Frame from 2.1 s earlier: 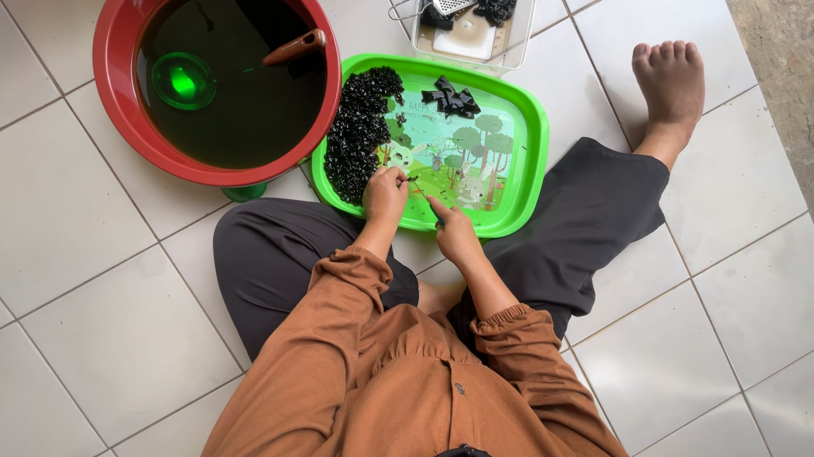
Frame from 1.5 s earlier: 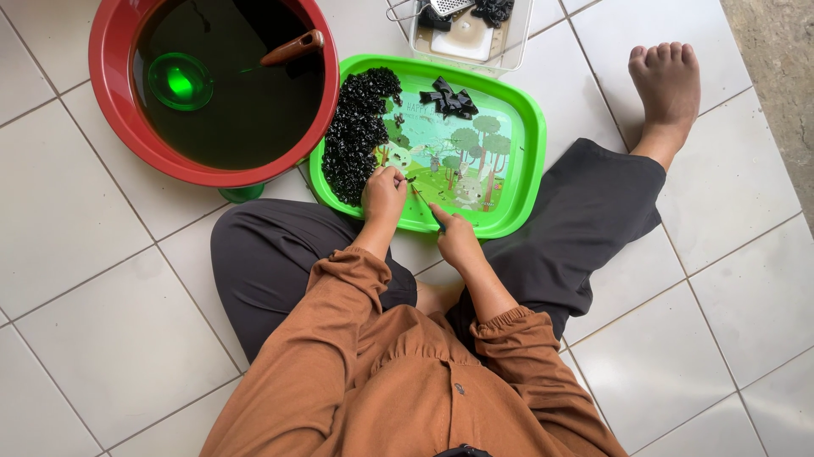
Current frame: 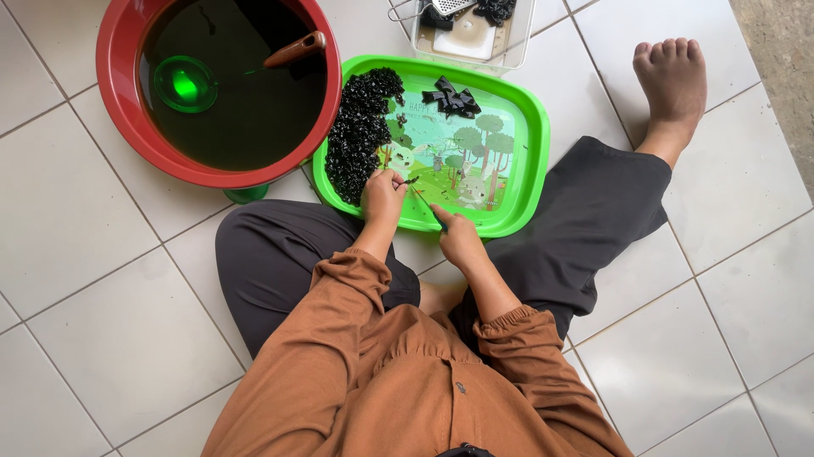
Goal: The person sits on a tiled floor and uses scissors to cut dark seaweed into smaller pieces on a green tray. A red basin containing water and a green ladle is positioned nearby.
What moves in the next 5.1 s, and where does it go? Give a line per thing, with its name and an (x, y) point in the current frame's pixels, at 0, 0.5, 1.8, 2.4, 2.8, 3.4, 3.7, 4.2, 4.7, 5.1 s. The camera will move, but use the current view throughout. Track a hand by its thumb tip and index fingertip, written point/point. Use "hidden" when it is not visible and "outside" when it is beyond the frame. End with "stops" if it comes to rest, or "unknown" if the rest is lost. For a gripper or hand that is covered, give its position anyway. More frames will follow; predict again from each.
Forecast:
blue-handled knife: (429, 206) (423, 205) (420, 204) (429, 207) (423, 206) (428, 188) (419, 185) (451, 169) (431, 142) (419, 137)
left hand: (403, 188)/(401, 186) (402, 188)/(400, 186) (394, 190)/(394, 186) (390, 181)/(390, 178) (402, 191)/(401, 188) (380, 175)/(382, 164) (378, 177)/(380, 160) (416, 162)/(422, 138) (384, 142)/(385, 128) (396, 130)/(396, 113)
right hand: (447, 231)/(433, 206) (441, 228)/(428, 203) (438, 229)/(423, 203) (444, 234)/(436, 208) (435, 231)/(430, 206) (435, 210)/(433, 186) (425, 204)/(422, 181) (455, 197)/(456, 172) (440, 169)/(437, 142) (431, 164)/(425, 138)

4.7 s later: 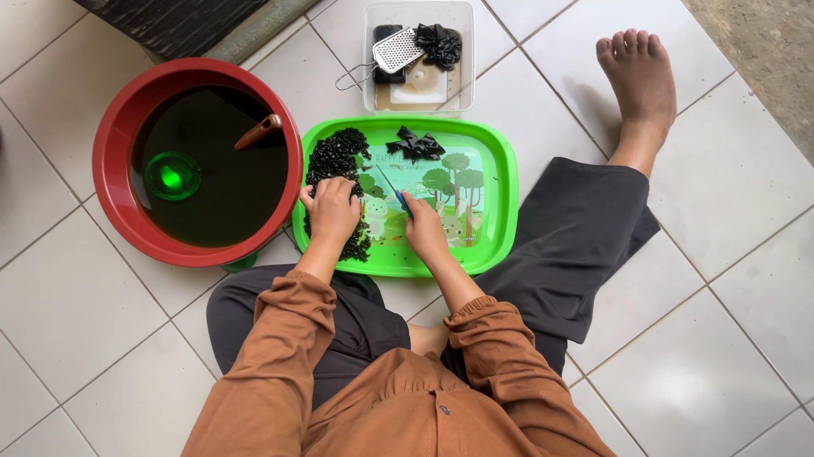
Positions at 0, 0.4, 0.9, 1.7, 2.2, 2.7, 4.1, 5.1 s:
blue-handled knife: (397, 193) (386, 189) (386, 191) (384, 193) (377, 191) (378, 184) (438, 221) (405, 233)
black seaweed piece: hidden hidden hidden hidden hidden hidden (386, 199) (395, 217)
left hand: (354, 198)/(353, 185) (364, 186)/(361, 170) (363, 170)/(361, 166) (360, 169)/(357, 165) (357, 174)/(352, 169) (347, 169)/(348, 158) (383, 208)/(381, 204) (394, 228)/(394, 215)
right hand: (410, 217)/(403, 191) (401, 213)/(391, 189) (406, 215)/(397, 194) (402, 218)/(394, 196) (390, 214)/(382, 192) (388, 211)/(385, 184) (448, 247)/(445, 222) (415, 264)/(413, 233)

